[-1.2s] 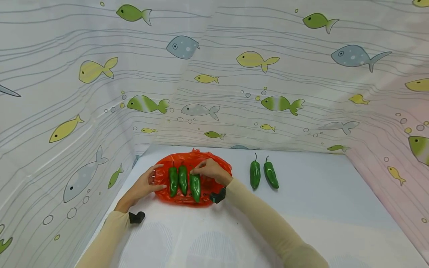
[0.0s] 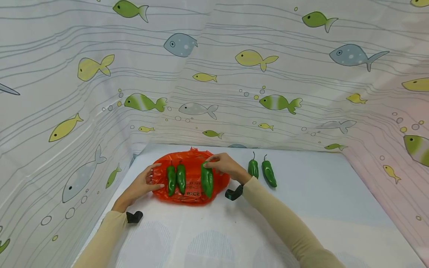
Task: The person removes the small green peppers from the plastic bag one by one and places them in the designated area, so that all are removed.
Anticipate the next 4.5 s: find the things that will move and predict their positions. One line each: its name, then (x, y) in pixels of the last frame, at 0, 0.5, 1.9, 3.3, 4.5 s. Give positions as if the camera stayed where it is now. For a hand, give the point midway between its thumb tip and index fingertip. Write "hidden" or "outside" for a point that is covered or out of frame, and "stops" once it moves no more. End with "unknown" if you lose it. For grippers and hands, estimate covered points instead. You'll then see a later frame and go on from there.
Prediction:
small green pepper: (206, 181) (214, 179) (240, 174) (262, 174) (281, 174)
right hand: (200, 166) (209, 163) (235, 159) (259, 160) (277, 160)

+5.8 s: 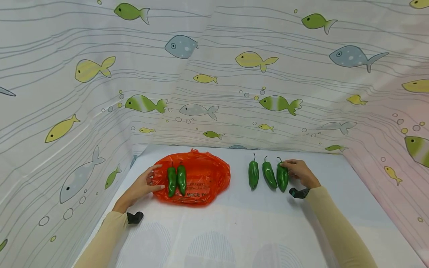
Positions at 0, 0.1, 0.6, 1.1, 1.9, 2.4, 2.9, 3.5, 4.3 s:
right hand: (280, 164) (280, 165) (279, 164) (279, 163) (270, 156) (256, 156) (242, 158) (222, 162) (199, 170)

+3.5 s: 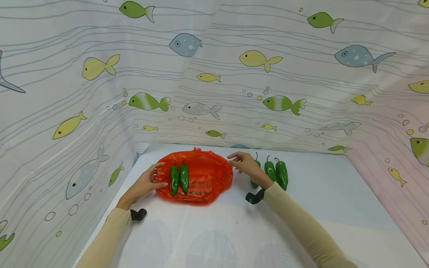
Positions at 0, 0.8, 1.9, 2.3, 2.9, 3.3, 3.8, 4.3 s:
right hand: (224, 161) (201, 169) (185, 170) (181, 170) (179, 171) (181, 172) (181, 172) (185, 169)

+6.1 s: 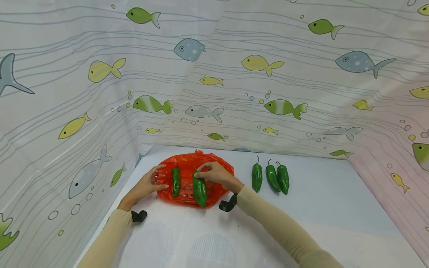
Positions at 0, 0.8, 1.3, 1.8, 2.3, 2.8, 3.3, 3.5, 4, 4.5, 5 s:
small green pepper: (199, 190) (210, 185) (219, 182) (229, 180) (239, 179) (251, 177) (264, 177) (269, 178) (281, 178) (289, 180) (296, 182)
right hand: (192, 175) (202, 170) (211, 167) (222, 165) (233, 163) (245, 161) (260, 161) (265, 162) (276, 163) (285, 164) (292, 167)

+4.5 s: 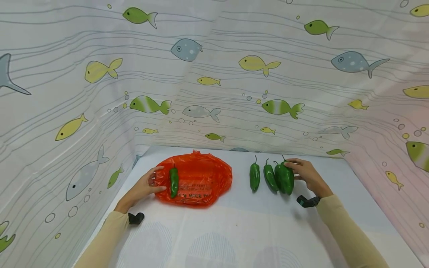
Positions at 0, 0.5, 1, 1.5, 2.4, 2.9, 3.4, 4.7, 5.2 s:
right hand: (283, 163) (289, 166) (289, 168) (290, 168) (294, 163) (289, 156) (272, 153) (222, 160) (204, 167)

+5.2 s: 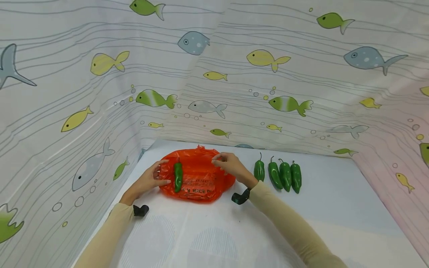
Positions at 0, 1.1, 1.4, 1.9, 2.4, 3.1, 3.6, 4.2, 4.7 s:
small green pepper: (178, 177) (178, 177) (178, 177) (178, 177) (178, 179) (183, 181) (188, 182) (187, 182) (191, 182)
right hand: (208, 162) (181, 168) (176, 170) (174, 171) (171, 171) (175, 171) (176, 173) (177, 172) (180, 172)

